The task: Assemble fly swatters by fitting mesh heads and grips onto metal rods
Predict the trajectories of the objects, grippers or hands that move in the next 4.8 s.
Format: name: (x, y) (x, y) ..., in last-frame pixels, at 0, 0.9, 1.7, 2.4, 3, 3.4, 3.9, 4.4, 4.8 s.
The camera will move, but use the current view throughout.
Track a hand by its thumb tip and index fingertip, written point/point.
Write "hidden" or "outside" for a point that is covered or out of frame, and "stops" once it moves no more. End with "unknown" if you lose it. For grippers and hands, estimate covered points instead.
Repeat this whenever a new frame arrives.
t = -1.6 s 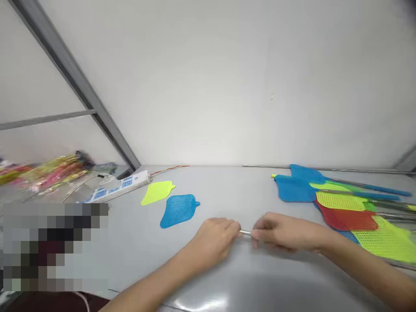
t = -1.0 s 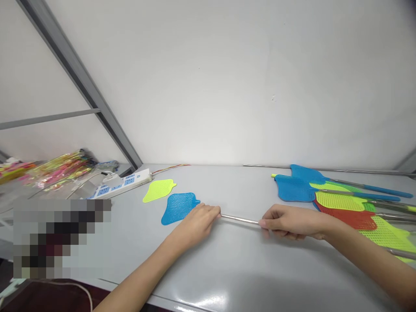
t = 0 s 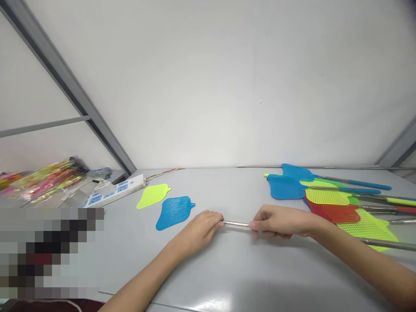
telescopic metal rod: (289, 232) (289, 235) (290, 229) (286, 237) (285, 248) (284, 247) (284, 250) (274, 249) (264, 219)
left hand: (223, 222)/(220, 233) (222, 223)/(218, 233) (225, 234)/(219, 245) (229, 238)/(223, 247) (241, 248)/(233, 257) (238, 245)/(232, 250) (235, 248)/(231, 256) (232, 239)/(229, 250) (211, 215)/(207, 226)
right hand: (252, 226)/(257, 242) (252, 230)/(257, 243) (262, 230)/(269, 240) (254, 235)/(261, 250) (244, 244)/(250, 264) (248, 241)/(251, 257) (246, 245)/(251, 263) (244, 238)/(248, 257) (256, 218)/(265, 230)

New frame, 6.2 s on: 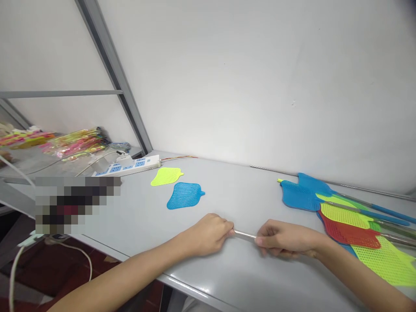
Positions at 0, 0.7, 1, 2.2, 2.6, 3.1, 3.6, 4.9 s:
telescopic metal rod: (273, 241) (269, 257) (269, 258) (271, 252) (268, 248) (268, 248) (264, 245) (266, 232)
neon yellow mesh swatter head: (166, 176) (166, 176) (166, 176) (166, 176) (163, 175) (168, 174) (173, 163) (212, 200)
left hand: (232, 232)/(227, 238) (237, 248)/(233, 252) (239, 247)/(234, 251) (236, 225)/(235, 234) (188, 170)/(186, 168) (179, 176)/(174, 172) (171, 166)/(175, 160) (225, 213)/(236, 203)
right hand: (257, 241)/(267, 258) (245, 246)/(253, 266) (245, 244)/(250, 265) (251, 231)/(248, 250) (251, 226)/(246, 245) (252, 225)/(246, 244) (253, 230)/(243, 235) (256, 223)/(244, 216)

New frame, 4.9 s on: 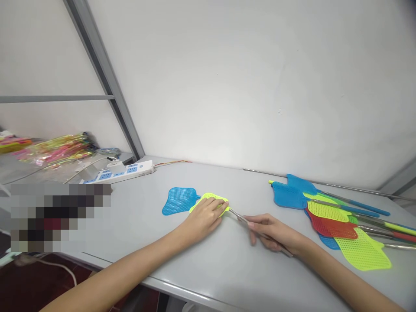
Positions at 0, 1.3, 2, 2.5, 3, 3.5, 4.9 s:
telescopic metal rod: (260, 232) (270, 238) (270, 240) (267, 237) (270, 235) (272, 247) (237, 215)
neon yellow mesh swatter head: (208, 204) (210, 206) (211, 209) (217, 185) (216, 212) (216, 219) (191, 201)
neon yellow handle grip: (271, 182) (271, 182) (271, 182) (271, 182) (271, 182) (271, 182) (282, 163)
left hand: (221, 216)/(231, 206) (221, 223)/(233, 215) (221, 225)/(234, 217) (225, 211)/(235, 196) (220, 209)/(224, 206) (223, 221)/(226, 215) (195, 194)/(189, 186)
right hand: (251, 224)/(239, 219) (256, 232)/(252, 240) (254, 228)/(244, 233) (252, 218)/(241, 220) (260, 231)/(251, 238) (256, 237)/(248, 247) (284, 149)/(278, 151)

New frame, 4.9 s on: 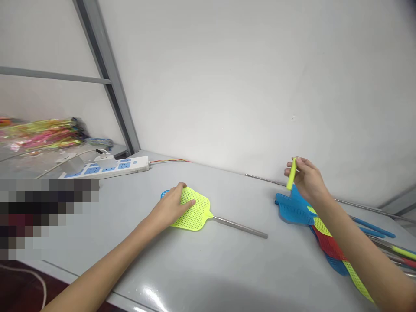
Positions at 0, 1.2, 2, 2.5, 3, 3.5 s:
telescopic metal rod: (239, 227) (250, 233) (237, 271) (240, 271) (247, 251) (245, 258)
neon yellow mesh swatter head: (190, 210) (184, 213) (182, 248) (185, 248) (193, 271) (186, 278)
neon yellow handle grip: (292, 174) (289, 246) (266, 281) (267, 280) (273, 250) (267, 257)
left hand: (195, 200)/(188, 189) (224, 223)/(224, 227) (245, 275)/(236, 282) (249, 277)/(238, 281) (239, 267)/(222, 265) (241, 272)/(221, 269)
right hand: (297, 159)/(288, 160) (281, 240)/(271, 237) (256, 271)/(263, 280) (261, 274)/(261, 282) (287, 252)/(278, 256) (280, 258)/(272, 259)

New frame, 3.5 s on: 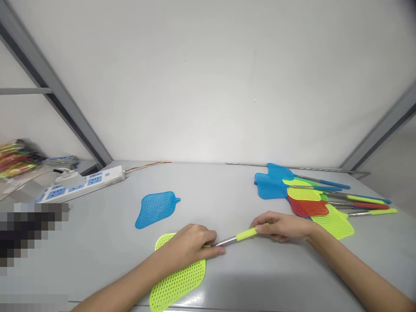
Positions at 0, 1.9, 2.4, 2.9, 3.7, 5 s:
telescopic metal rod: (233, 239) hidden (312, 189) stops
neon yellow mesh swatter head: (178, 272) hidden (283, 189) stops
neon yellow handle grip: (250, 232) hidden (329, 189) stops
telescopic metal rod: (296, 168) (296, 168) (294, 167) (291, 168) (263, 142) (257, 242)
left hand: (224, 251)/(208, 254) (171, 204)/(169, 190) (172, 203)/(166, 190) (172, 203)/(167, 190) (171, 203)/(167, 190) (211, 228)/(207, 234)

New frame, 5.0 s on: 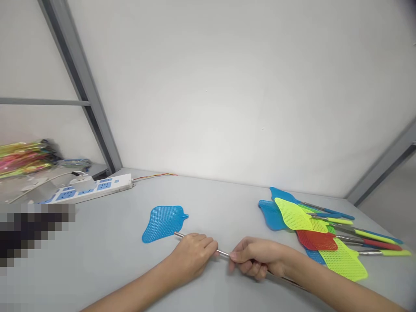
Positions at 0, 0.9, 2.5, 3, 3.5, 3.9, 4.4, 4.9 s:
telescopic metal rod: (263, 270) (259, 267) (265, 238) (268, 243) (264, 248) (264, 242) (266, 250) (267, 261)
left hand: (214, 249)/(210, 255) (217, 250)/(212, 258) (216, 241)/(213, 251) (217, 242)/(214, 251) (217, 245)/(215, 251) (218, 239)/(211, 245) (212, 238)/(203, 245) (215, 249)/(206, 256)

